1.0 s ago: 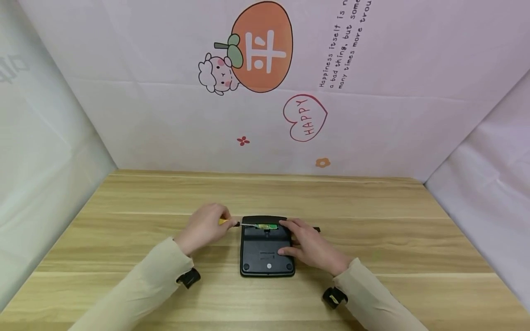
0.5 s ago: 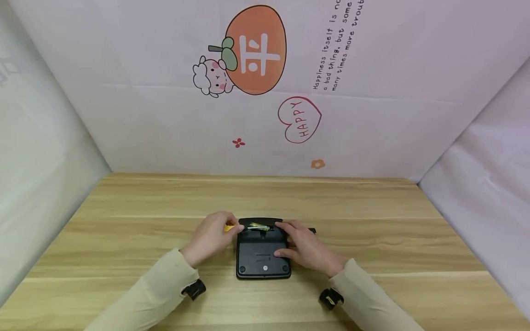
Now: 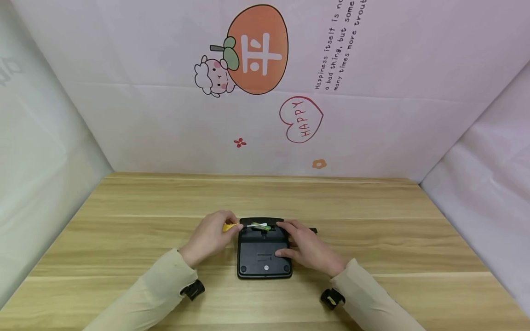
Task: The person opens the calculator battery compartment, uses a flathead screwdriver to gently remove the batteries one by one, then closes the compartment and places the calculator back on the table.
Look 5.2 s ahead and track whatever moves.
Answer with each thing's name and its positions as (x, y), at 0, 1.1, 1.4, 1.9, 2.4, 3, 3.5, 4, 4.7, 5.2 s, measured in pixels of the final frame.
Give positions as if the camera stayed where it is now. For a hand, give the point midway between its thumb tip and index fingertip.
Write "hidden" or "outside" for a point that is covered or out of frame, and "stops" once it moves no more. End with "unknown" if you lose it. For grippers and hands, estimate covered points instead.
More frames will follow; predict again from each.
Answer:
yellow-handled screwdriver: (234, 226) (230, 234) (228, 236) (216, 239) (204, 240) stops
left hand: (246, 227) (241, 232) (237, 232) (225, 233) (212, 237) (208, 238) (207, 236) (219, 229) (251, 236) (258, 236)

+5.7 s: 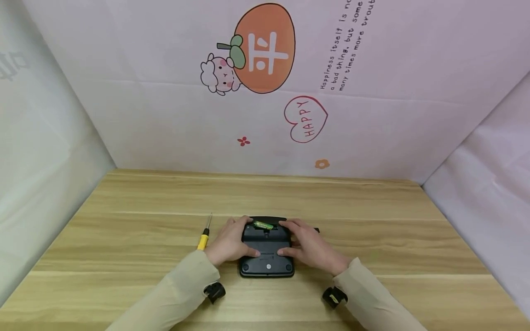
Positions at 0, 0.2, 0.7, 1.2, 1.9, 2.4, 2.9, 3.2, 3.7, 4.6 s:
green battery: (264, 224) (264, 224) (264, 224) (262, 225) (262, 225) (262, 225) (266, 221) (274, 220) (288, 222) (310, 239)
right hand: (284, 237) (283, 237) (277, 230) (270, 226) (265, 226) (265, 227) (269, 224) (275, 222) (289, 226) (314, 242)

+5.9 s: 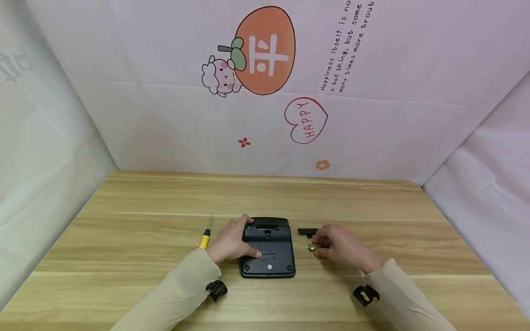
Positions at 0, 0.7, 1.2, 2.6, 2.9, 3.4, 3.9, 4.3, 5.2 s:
black battery compartment cover: (308, 232) (308, 232) (308, 232) (308, 231) (308, 231) (306, 229) (303, 224) (300, 221) (282, 223)
right hand: (320, 249) (319, 248) (317, 245) (311, 233) (311, 234) (309, 233) (306, 228) (303, 224) (284, 224)

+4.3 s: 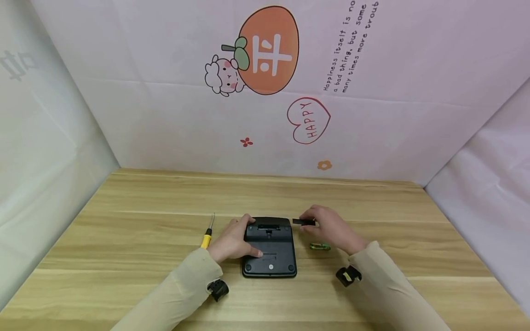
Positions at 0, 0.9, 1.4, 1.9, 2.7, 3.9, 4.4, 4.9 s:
black battery compartment cover: (304, 222) (285, 223) (273, 226) (269, 228) stops
right hand: (305, 225) (286, 225) (275, 228) (271, 231) (271, 231) (275, 234) (276, 234) (283, 235)

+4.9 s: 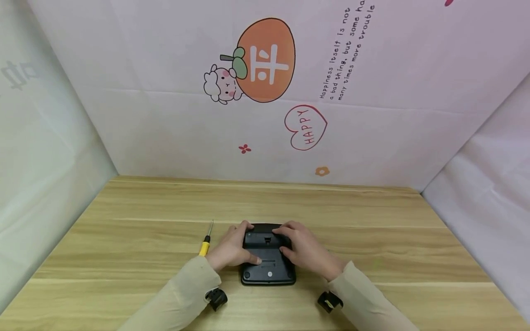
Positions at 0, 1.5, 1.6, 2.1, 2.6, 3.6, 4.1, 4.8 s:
black desktop calculator: (268, 255) (267, 254) (267, 254) (268, 250) (269, 250) (265, 248) (262, 247) (260, 244)
left hand: (263, 244) (253, 239) (252, 237) (249, 235) (252, 234) (262, 234) unknown
right hand: (281, 240) (280, 244) (281, 244) (280, 236) (280, 232) (275, 231) (273, 231) (273, 227)

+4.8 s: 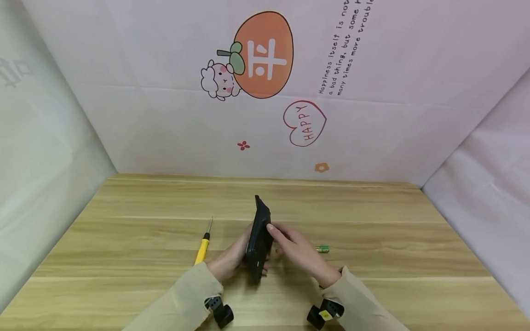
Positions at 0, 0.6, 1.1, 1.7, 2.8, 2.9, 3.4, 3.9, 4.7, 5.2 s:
left hand: (269, 232) (269, 233) (260, 233) (256, 233) (250, 231) stops
right hand: (272, 224) (277, 215) (280, 217) (286, 220) (293, 225) (293, 226) (291, 228) (288, 230) stops

